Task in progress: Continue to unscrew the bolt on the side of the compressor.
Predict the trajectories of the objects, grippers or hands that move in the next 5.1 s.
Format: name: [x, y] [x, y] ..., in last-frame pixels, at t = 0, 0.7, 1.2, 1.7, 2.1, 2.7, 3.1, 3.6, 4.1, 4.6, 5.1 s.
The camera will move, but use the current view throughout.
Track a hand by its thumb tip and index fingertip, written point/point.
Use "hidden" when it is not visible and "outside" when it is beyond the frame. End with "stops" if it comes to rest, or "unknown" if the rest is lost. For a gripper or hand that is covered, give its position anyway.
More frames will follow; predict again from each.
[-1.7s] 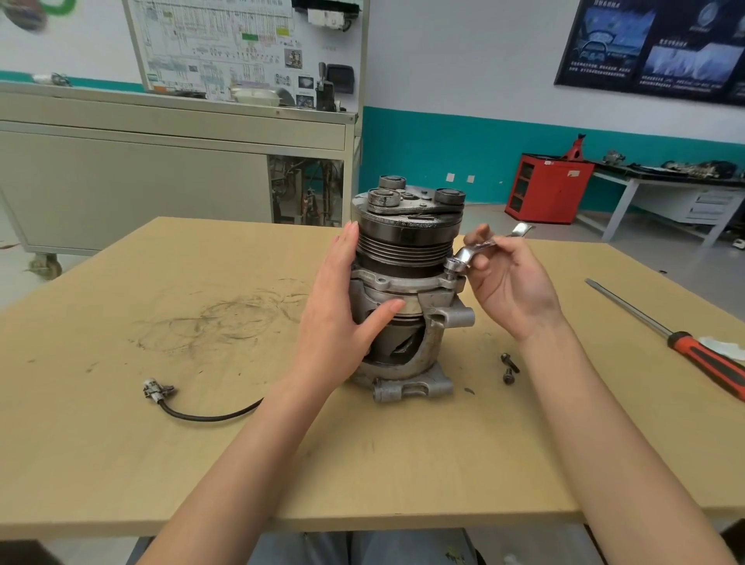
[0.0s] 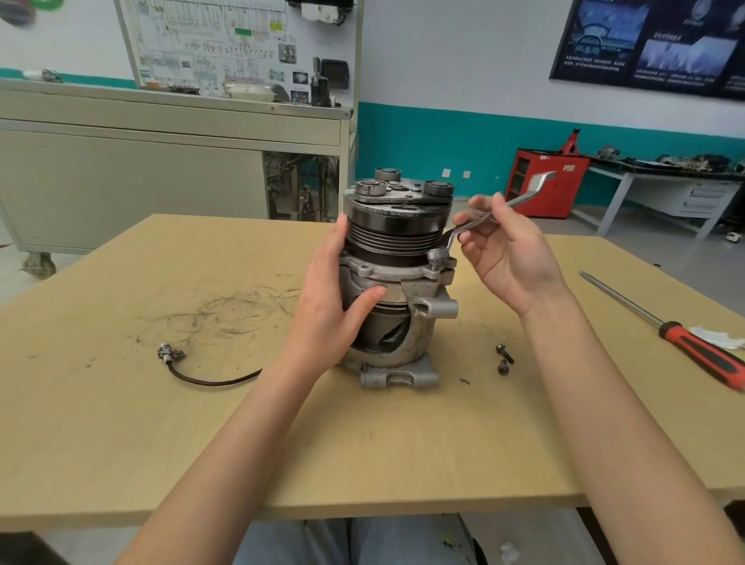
silver offset ring wrench: [495, 212] [422, 178] [325, 272] [361, 276] [524, 298] [491, 232] [508, 192] [425, 235] [466, 301] [490, 218] [517, 214]
left hand: [381, 283]/[342, 219] [382, 283]/[346, 221] [351, 268]/[344, 252] [366, 284]/[354, 225] [379, 279]/[341, 212] [380, 283]/[342, 216] [381, 282]/[341, 217] [382, 283]/[350, 225] [381, 283]/[345, 218] stops
right hand: [491, 194]/[471, 204] [404, 178]/[394, 194] [304, 240]/[321, 253] [322, 255]/[352, 263] [502, 262]/[483, 275] [492, 209]/[474, 221] [471, 147]/[439, 209] [371, 249]/[419, 253] [434, 245]/[432, 283] [483, 200]/[475, 202] [463, 222]/[447, 205]

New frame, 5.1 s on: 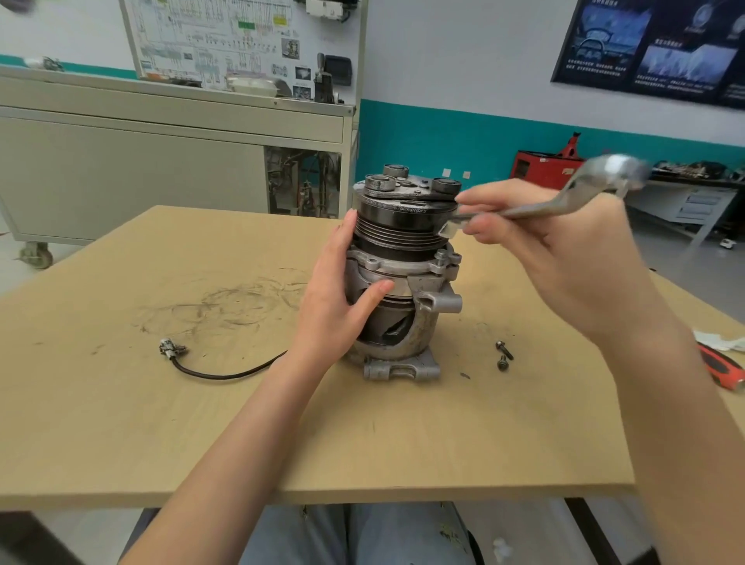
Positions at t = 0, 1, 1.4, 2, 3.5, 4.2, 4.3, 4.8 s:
silver offset ring wrench: [524, 211] [547, 251] [490, 218] [392, 214] [387, 248] [525, 210] [557, 194] [389, 260]
right hand: [472, 217]/[456, 200] [525, 225]/[489, 236] [493, 201]/[479, 209] [388, 217]/[415, 223] [384, 231]/[415, 244] [540, 189]/[503, 205] [561, 171]/[517, 192] [387, 239]/[420, 253]

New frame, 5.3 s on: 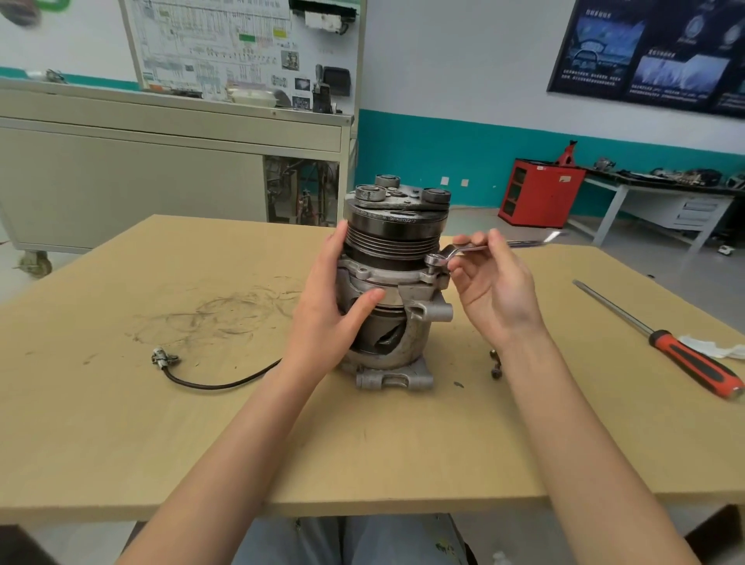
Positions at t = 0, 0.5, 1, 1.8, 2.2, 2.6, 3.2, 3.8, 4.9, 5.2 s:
silver offset ring wrench: [491, 246] [534, 215] [414, 276] [479, 229] [503, 180] [362, 269] [488, 227] [458, 196] [514, 213] [489, 216]
right hand: [490, 231]/[473, 243] [488, 198]/[462, 223] [410, 242]/[431, 259] [471, 212]/[461, 231] [467, 174]/[454, 212] [376, 241]/[400, 253] [472, 214]/[458, 230] [418, 207]/[447, 223] [497, 193]/[492, 212] [445, 233]/[452, 247]

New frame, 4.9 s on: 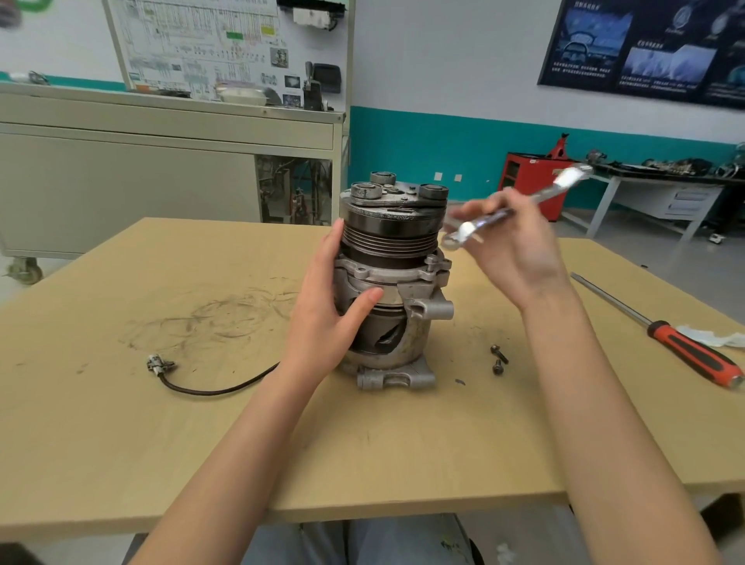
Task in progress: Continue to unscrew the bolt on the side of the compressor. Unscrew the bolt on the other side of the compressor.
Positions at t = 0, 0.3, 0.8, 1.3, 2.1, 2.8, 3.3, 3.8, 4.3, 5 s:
silver offset ring wrench: [512, 209] [488, 211] [560, 179] [529, 306] [454, 240] [522, 186] [499, 193] [423, 228] [387, 283] [495, 180]
metal compressor with pulley and cable: [390, 284] [390, 284] [390, 284] [390, 284] [361, 279] [353, 277] [358, 276] stops
short dark bolt: [431, 262] [431, 262] [508, 234] [506, 355] stops
left hand: [377, 284]/[340, 219] [376, 283]/[339, 218] [376, 284]/[340, 220] [369, 265]/[311, 198] [314, 180]/[341, 199] [360, 264]/[328, 212] [369, 269]/[329, 205] [379, 270]/[332, 204] stops
right hand: [495, 188]/[490, 208] [444, 230]/[451, 244] [500, 207]/[508, 226] [496, 316]/[522, 334] [415, 257]/[438, 265] [512, 166]/[468, 195] [464, 187]/[439, 200] [392, 229]/[397, 230] [380, 249]/[388, 261] [479, 160]/[453, 188]

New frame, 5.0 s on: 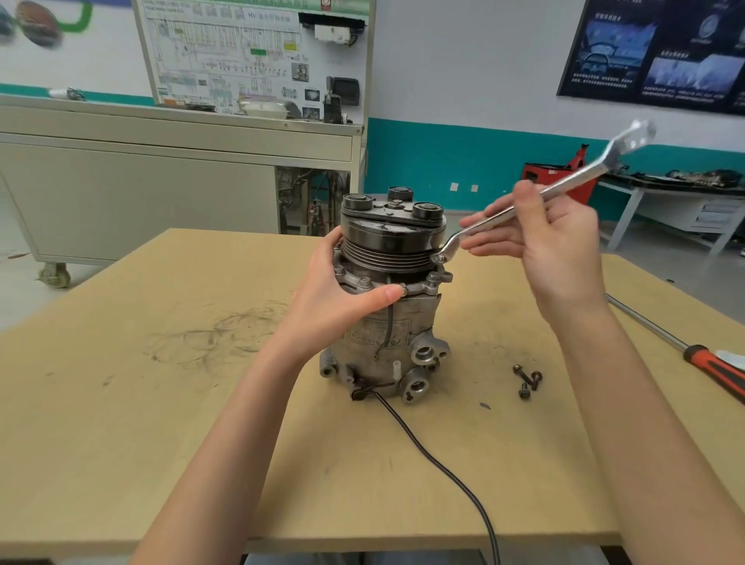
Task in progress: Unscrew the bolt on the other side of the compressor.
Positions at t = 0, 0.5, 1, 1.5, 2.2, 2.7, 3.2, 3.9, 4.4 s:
silver offset ring wrench: [530, 202] [356, 288] [512, 256] [492, 205] [537, 268] [546, 208] [395, 276] [469, 237] [492, 211]
right hand: [513, 181]/[484, 209] [395, 263]/[394, 286] [500, 238]/[492, 259] [454, 195]/[443, 233] [507, 243]/[479, 263] [552, 173]/[497, 209] [370, 253]/[414, 267] [457, 215]/[452, 222] [451, 219]/[450, 231]

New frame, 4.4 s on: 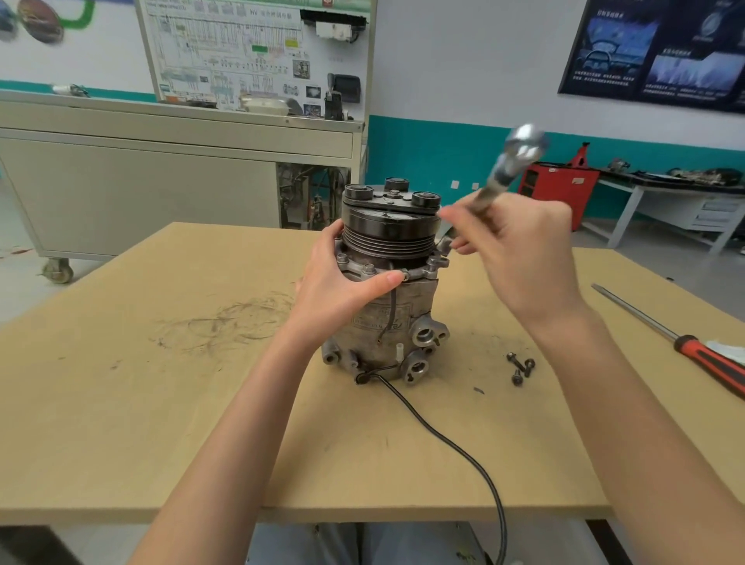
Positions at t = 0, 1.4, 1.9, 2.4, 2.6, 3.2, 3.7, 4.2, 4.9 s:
silver offset ring wrench: [483, 198] [427, 276] [482, 231] [476, 254] [537, 283] [429, 276] [481, 234] [446, 206] [485, 237]
right hand: [444, 205]/[444, 218] [409, 260]/[421, 258] [490, 213]/[467, 228] [449, 244]/[431, 256] [499, 251]/[469, 239] [400, 259]/[423, 256] [480, 217]/[469, 228] [414, 212]/[431, 225] [478, 221]/[471, 233]

